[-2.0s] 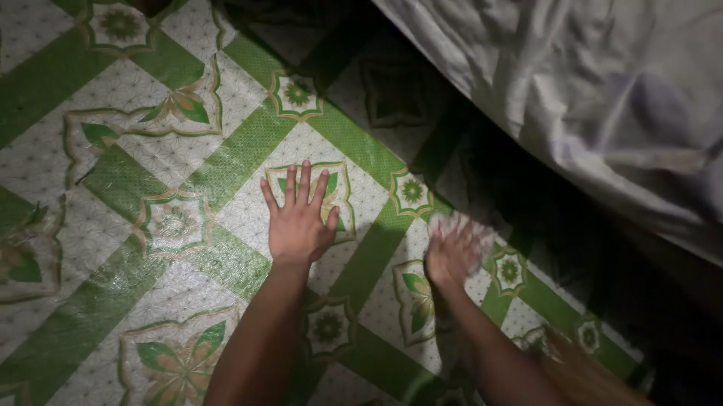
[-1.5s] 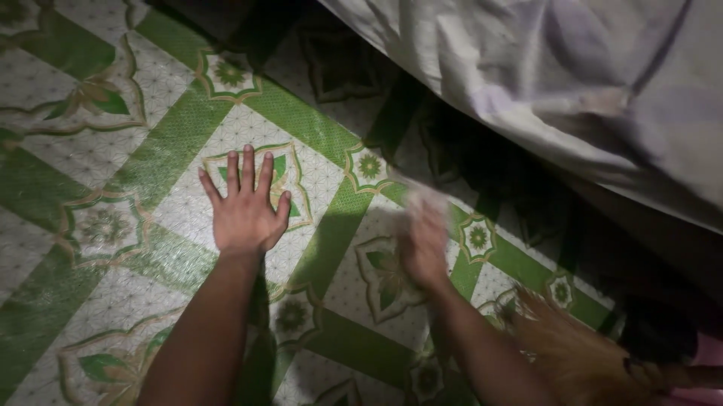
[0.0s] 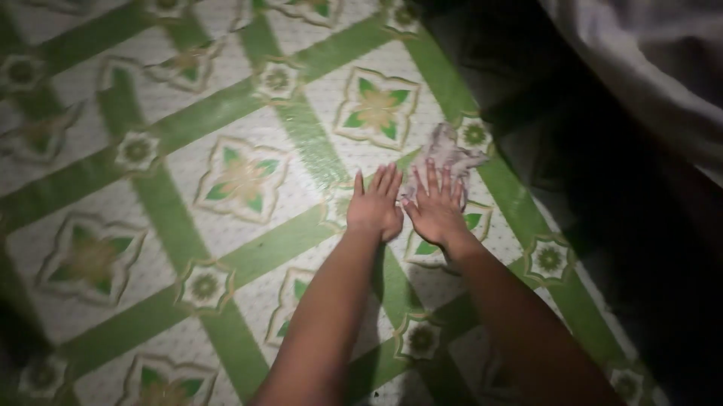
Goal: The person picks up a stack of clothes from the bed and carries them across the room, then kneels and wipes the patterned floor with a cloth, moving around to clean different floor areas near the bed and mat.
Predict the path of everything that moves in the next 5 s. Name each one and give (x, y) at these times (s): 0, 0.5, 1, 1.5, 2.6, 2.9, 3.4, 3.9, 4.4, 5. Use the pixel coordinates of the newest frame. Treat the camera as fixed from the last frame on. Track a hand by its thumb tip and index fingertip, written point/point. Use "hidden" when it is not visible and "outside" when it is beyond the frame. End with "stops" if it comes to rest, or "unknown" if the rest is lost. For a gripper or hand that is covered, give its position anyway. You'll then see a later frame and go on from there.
pale pinkish-grey cleaning cloth: (443, 164) (253, 224) (445, 188) (380, 189) (383, 196) (314, 185) (250, 169) (231, 111) (286, 241) (274, 216)
left hand: (397, 207)/(396, 171) (257, 278)/(233, 243) (440, 221)/(434, 190) (344, 227)/(332, 194) (362, 201)/(365, 198) (272, 133)/(279, 138) (229, 134)/(224, 126) (71, 137)/(64, 128) (232, 340)/(247, 323) (269, 228)/(261, 200)
right hand: (399, 203)/(412, 167) (261, 282)/(248, 250) (424, 233)/(423, 194) (388, 214)/(386, 179) (394, 167)/(400, 172) (395, 158)/(405, 148) (287, 101)/(288, 98) outside (383, 264)/(385, 261) (305, 224)/(296, 193)

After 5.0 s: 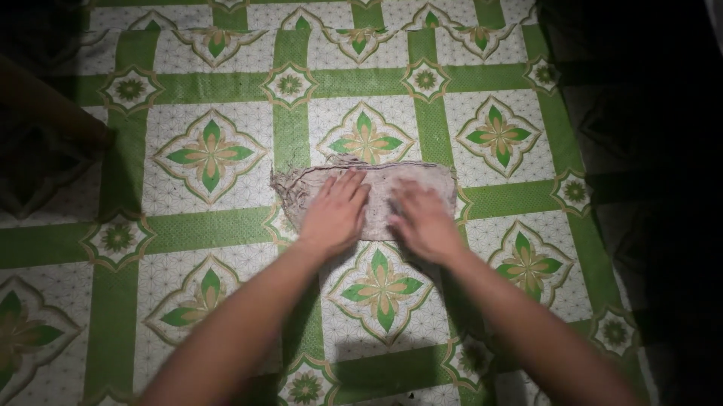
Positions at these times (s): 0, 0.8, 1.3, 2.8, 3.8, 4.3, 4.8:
pale pinkish-grey cleaning cloth: (371, 200) (508, 220) (508, 218) (403, 154) (315, 177) (281, 179) (244, 81)
left hand: (367, 206)/(367, 181) (538, 239)/(533, 200) (488, 209)/(497, 186) (387, 151)/(373, 127) (319, 182)/(304, 153) (276, 187)/(266, 155) (238, 87)/(228, 55)
right hand: (393, 218)/(394, 188) (515, 244)/(532, 212) (479, 217)/(504, 189) (390, 161)/(410, 131) (324, 184)/(323, 148) (282, 188)/(276, 151) (241, 87)/(236, 52)

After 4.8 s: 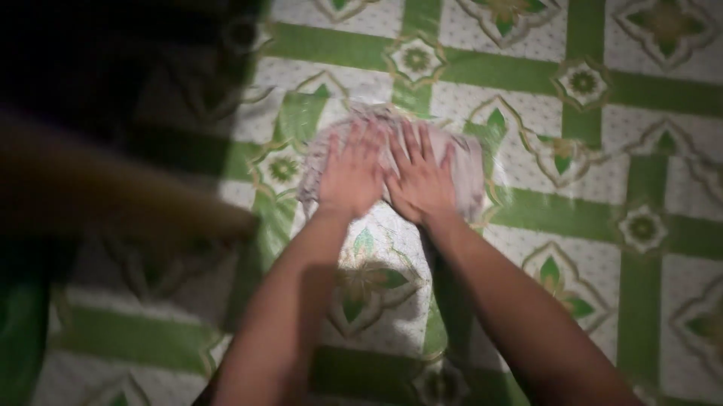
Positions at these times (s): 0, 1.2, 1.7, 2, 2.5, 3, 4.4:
pale pinkish-grey cleaning cloth: (391, 164) outside (270, 367) (234, 332) (193, 253) (163, 191) (169, 327)
left hand: (381, 168)/(380, 127) outside (267, 374)/(239, 341) (230, 336)/(202, 303) (190, 261)/(173, 237) (166, 195)/(133, 161) (161, 345)/(131, 319)
right hand: (387, 172)/(392, 130) outside/(335, 405) (273, 379)/(253, 335) (236, 342)/(214, 300) (210, 259)/(179, 220) (167, 200)/(148, 164) (174, 342)/(158, 305)

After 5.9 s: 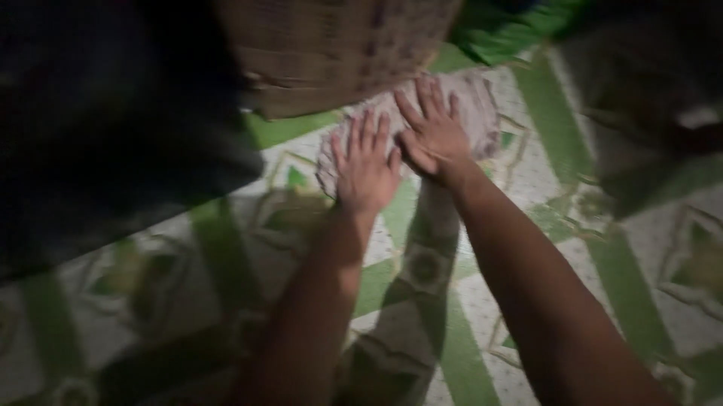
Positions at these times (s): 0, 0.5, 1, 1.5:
pale pinkish-grey cleaning cloth: (407, 133) (420, 193) (367, 192) (456, 230)
left hand: (393, 149)/(377, 115) (417, 214)/(414, 173) (360, 218)/(339, 181) (455, 263)/(450, 219)
right hand: (402, 134)/(401, 89) (426, 208)/(434, 162) (359, 210)/(350, 170) (485, 244)/(479, 203)

